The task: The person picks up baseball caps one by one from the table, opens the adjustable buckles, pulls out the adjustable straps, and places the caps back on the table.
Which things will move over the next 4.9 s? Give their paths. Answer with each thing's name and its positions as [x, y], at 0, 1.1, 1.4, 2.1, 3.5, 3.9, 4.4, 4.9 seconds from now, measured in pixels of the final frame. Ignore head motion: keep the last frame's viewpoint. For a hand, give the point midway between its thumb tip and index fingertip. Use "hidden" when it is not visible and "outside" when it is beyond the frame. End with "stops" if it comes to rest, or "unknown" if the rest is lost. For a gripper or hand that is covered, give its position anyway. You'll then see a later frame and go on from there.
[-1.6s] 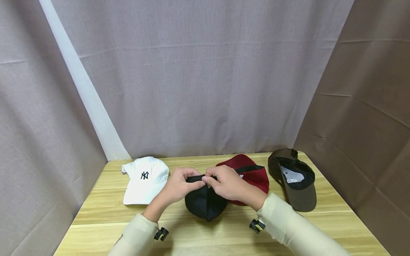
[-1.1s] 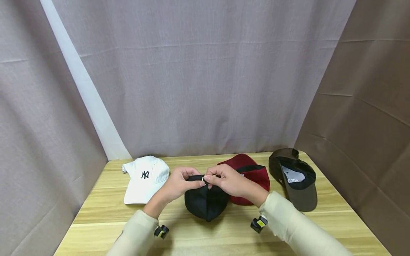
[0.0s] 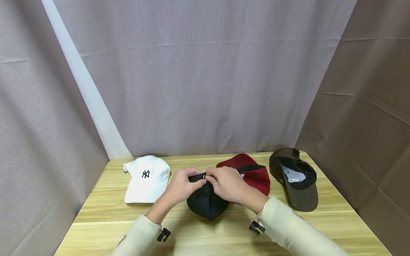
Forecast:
left hand: [213, 179] [203, 180] [202, 179] [208, 178] [209, 182] [210, 183] [212, 185] [214, 183]
right hand: [214, 180] [216, 172] [214, 175] [211, 181] [212, 184] stops

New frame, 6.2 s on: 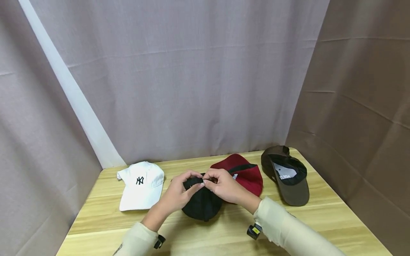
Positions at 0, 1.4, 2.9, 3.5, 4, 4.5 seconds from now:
right hand: [210, 183] [206, 178] stops

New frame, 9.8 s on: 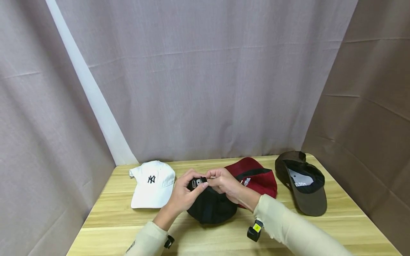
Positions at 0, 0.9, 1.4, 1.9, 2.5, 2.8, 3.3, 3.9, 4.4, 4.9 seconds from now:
black baseball cap: [212, 202] [211, 203] [211, 203] [213, 203] [210, 203] [209, 204] [209, 204] [209, 200] [205, 200] [204, 200]
left hand: [213, 181] [213, 179] [213, 181] [215, 179] [212, 178] [211, 180] [209, 180] [204, 175] [197, 180] [189, 172]
right hand: [212, 182] [211, 181] [211, 183] [215, 183] [213, 182] [211, 183] [208, 181] [219, 174] [222, 184] [221, 185]

